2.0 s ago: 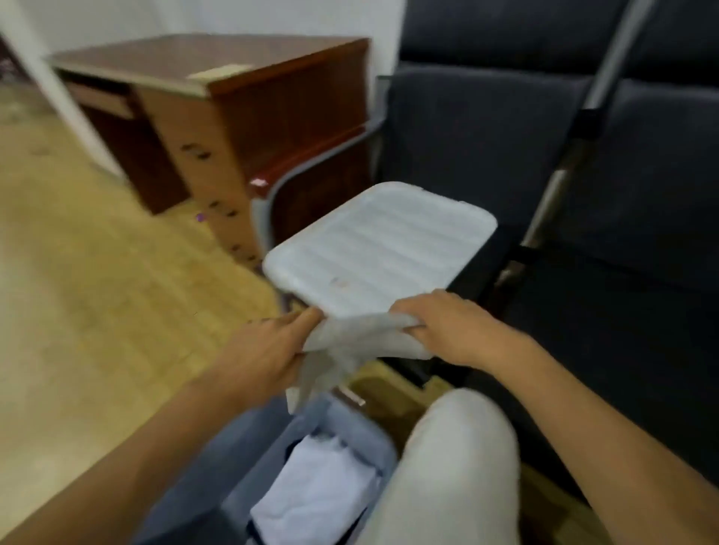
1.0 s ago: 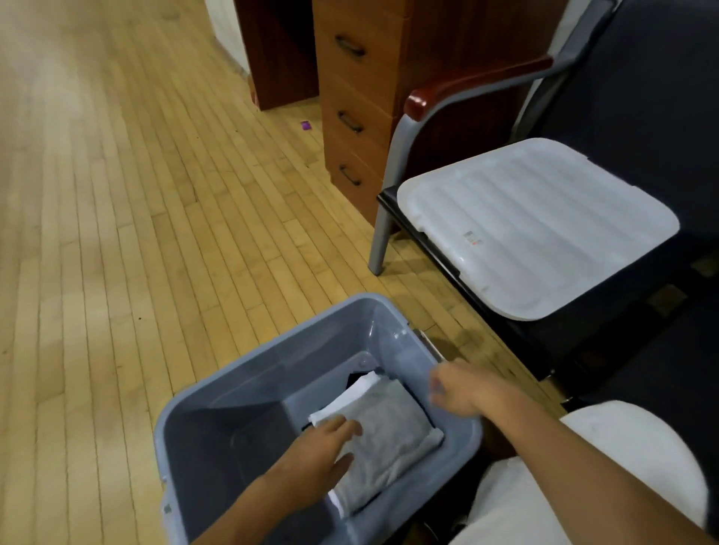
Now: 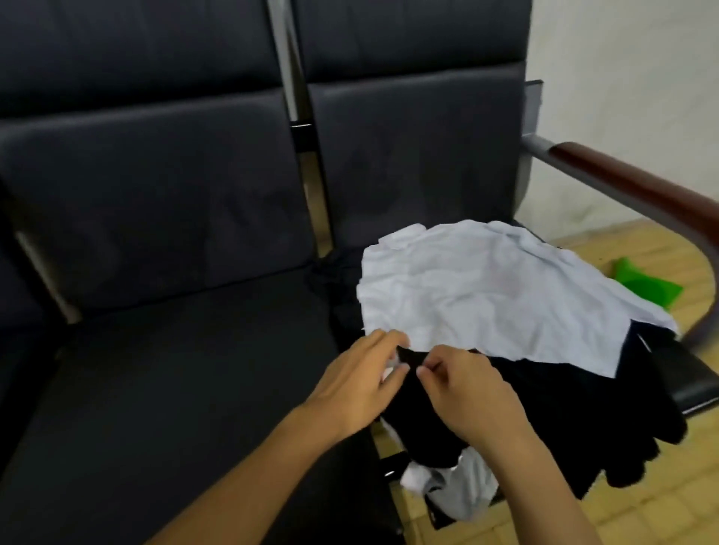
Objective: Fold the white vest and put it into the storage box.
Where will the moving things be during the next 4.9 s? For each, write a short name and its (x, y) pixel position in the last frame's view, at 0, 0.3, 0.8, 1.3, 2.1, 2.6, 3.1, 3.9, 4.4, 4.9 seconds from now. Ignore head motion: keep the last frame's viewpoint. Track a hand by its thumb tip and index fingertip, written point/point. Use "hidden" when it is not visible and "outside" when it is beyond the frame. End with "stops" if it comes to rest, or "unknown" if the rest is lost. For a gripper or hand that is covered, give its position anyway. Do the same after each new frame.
white vest: (500, 294) (505, 290) (522, 302) (50, 414) (113, 467) (194, 493) (240, 437) (215, 398) (242, 396) (264, 412)
left hand: (408, 363)/(411, 345) (431, 329)/(429, 322) (333, 332)/(334, 334) outside outside (235, 400)/(226, 412) (330, 321)/(324, 325) (295, 217)/(302, 223) (299, 217)/(312, 217) (330, 244)/(322, 273)
right hand: (416, 363)/(422, 371) (447, 359)/(455, 371) (461, 345)/(455, 312) (255, 198)/(238, 202) (265, 494)/(264, 502) (319, 384)/(346, 367) (320, 373)/(333, 373) (304, 325)/(289, 337) (391, 321)/(396, 314) (364, 329)/(370, 325)

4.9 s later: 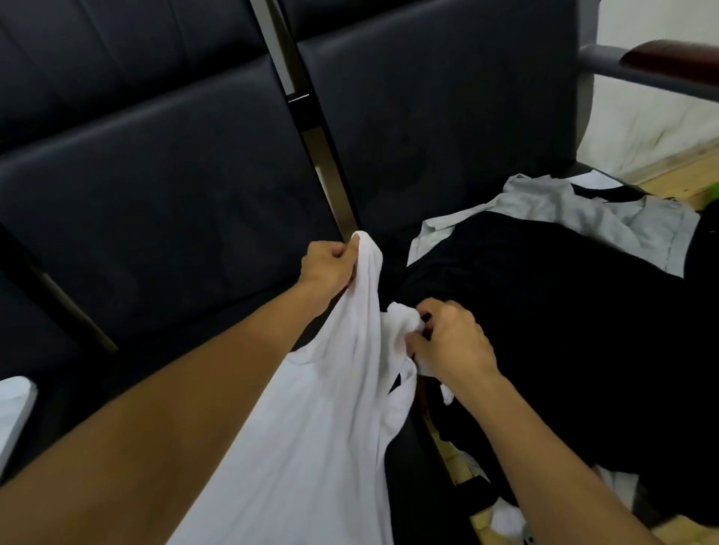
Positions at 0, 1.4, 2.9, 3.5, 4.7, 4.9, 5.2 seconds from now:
white vest: (309, 449) (359, 428) (343, 422) (227, 498) (126, 514) outside hidden
left hand: (355, 235)/(351, 270) (425, 243)/(407, 250) (420, 220)/(420, 214) (214, 373)/(236, 359) outside outside unknown
right hand: (412, 331)/(418, 326) (519, 316)/(527, 318) (518, 300)/(514, 309) (319, 496)/(315, 500) (302, 321)/(325, 339) outside/(42, 327) unknown

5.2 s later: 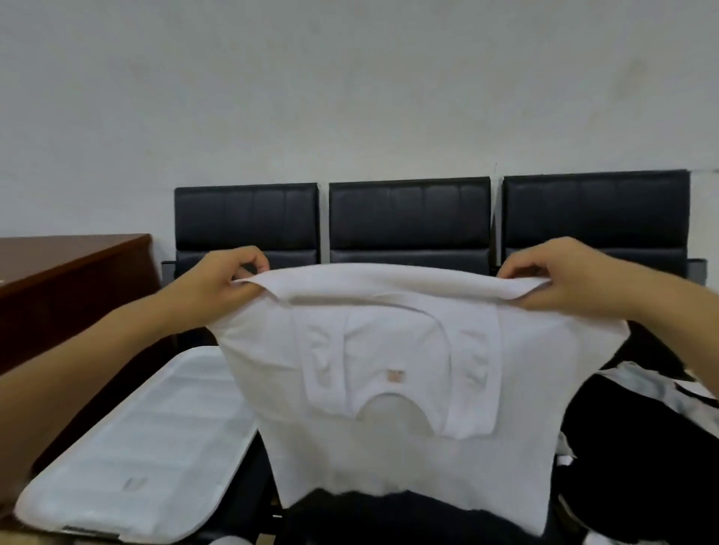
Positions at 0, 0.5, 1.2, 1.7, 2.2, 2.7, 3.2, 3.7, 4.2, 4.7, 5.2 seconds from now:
white vest: (404, 388) (429, 454) (416, 453) (416, 444) (428, 463) (451, 454) (410, 447) (410, 473) outside outside outside
left hand: (267, 286)/(267, 286) (287, 323)/(287, 324) (336, 377)/(338, 373) (344, 461)/(353, 438) (432, 427)/(431, 427) (481, 395)/(484, 397) (344, 396)/(361, 407) (414, 429)/(414, 432) outside outside outside
right hand: (506, 305)/(495, 297) (508, 307)/(511, 318) (453, 359)/(450, 363) (499, 427)/(478, 413) (506, 448)/(521, 448) (520, 437)/(534, 452) (408, 442)/(409, 451) (433, 463)/(445, 464) (231, 481)/(212, 496) outside outside

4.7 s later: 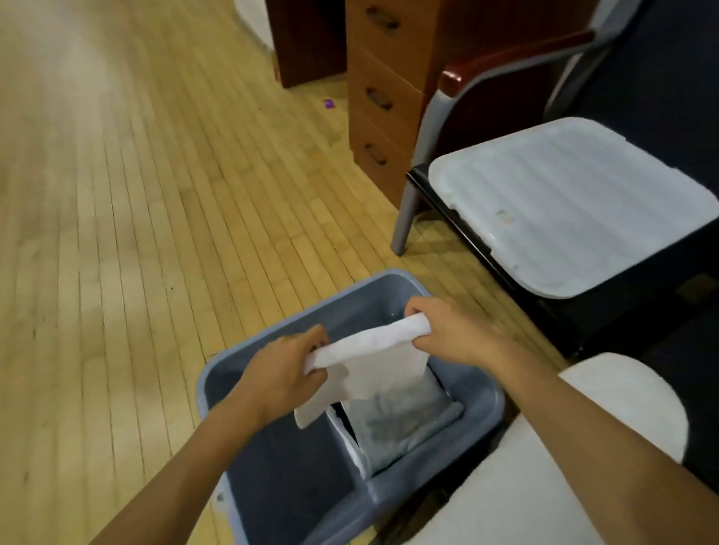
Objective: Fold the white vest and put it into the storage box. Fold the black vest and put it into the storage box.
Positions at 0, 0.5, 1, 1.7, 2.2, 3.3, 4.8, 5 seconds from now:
white vest: (365, 362) (406, 396) (406, 396) hidden hidden hidden hidden hidden
black vest: outside outside outside outside outside (688, 450) (714, 476) (707, 477)
left hand: (322, 367)/(326, 356) (386, 431)/(390, 412) (601, 323)/(611, 329) outside outside outside outside outside
right hand: (419, 340)/(414, 332) (486, 389)/(484, 376) (675, 328)/(670, 340) outside outside outside outside outside

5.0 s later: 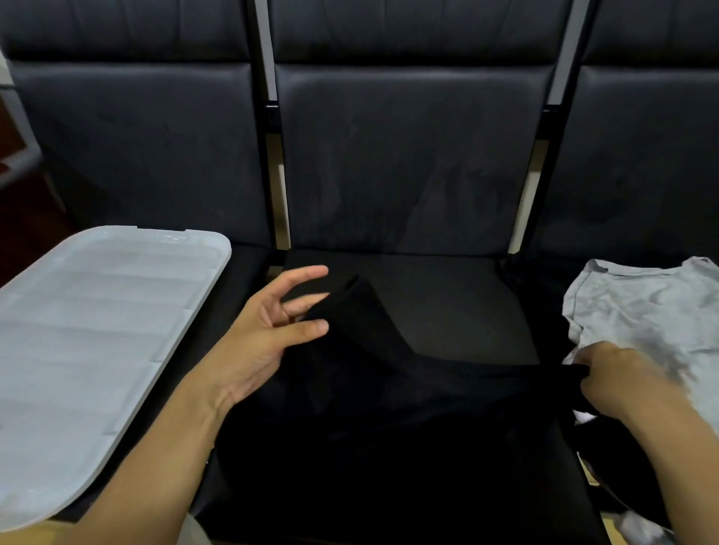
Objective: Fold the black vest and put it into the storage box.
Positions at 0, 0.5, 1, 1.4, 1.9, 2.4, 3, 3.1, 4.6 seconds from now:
black vest: (393, 427) (386, 432) (396, 379) (396, 387) (387, 444) (404, 408) (406, 429) (404, 436) (358, 383)
left hand: (329, 329)/(331, 275) (314, 323)/(312, 319) (211, 269)/(212, 267) (221, 265)/(223, 265) (410, 352)/(421, 342) (307, 341)/(310, 336) (266, 261)/(284, 263) (310, 283)/(307, 243) (270, 289)/(272, 277)
right hand: (593, 388)/(569, 375) (546, 293)/(535, 317) (592, 273)/(597, 312) (584, 288)/(592, 329) (388, 384)/(379, 351) (530, 271)/(540, 318) (458, 332)/(461, 358) (439, 352)/(434, 378) (488, 168)/(464, 168)

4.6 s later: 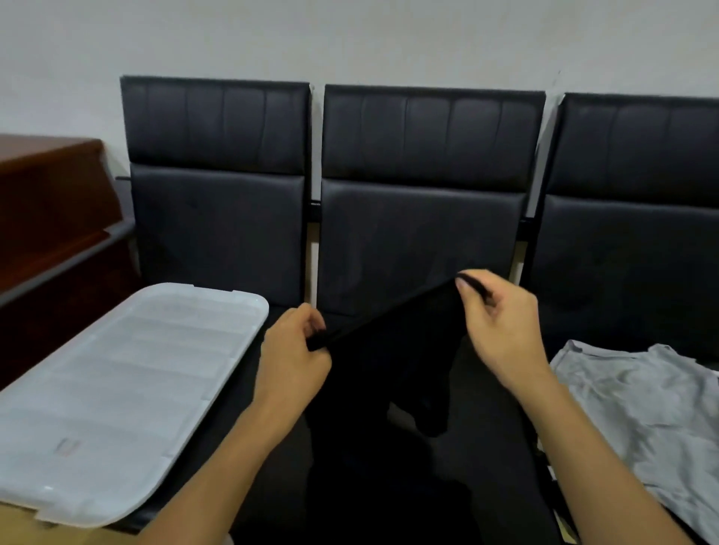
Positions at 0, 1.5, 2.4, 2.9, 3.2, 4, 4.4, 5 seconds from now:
black vest: (376, 416) (401, 362) (401, 416) (451, 415) (461, 407) (484, 404) (527, 416) (546, 431)
left hand: (322, 345)/(327, 337) (235, 260)/(260, 256) (453, 422)/(452, 415) (522, 370)/(517, 376) (531, 334)/(532, 350) (542, 337)/(548, 318) (600, 360)/(615, 342) (609, 358)/(625, 365)
right hand: (462, 281)/(447, 280) (568, 253)/(567, 258) (499, 433)/(515, 411) (536, 382)/(533, 387) (517, 409)/(524, 400) (587, 401)/(586, 392) (641, 452)/(649, 446) (664, 481)/(686, 477)

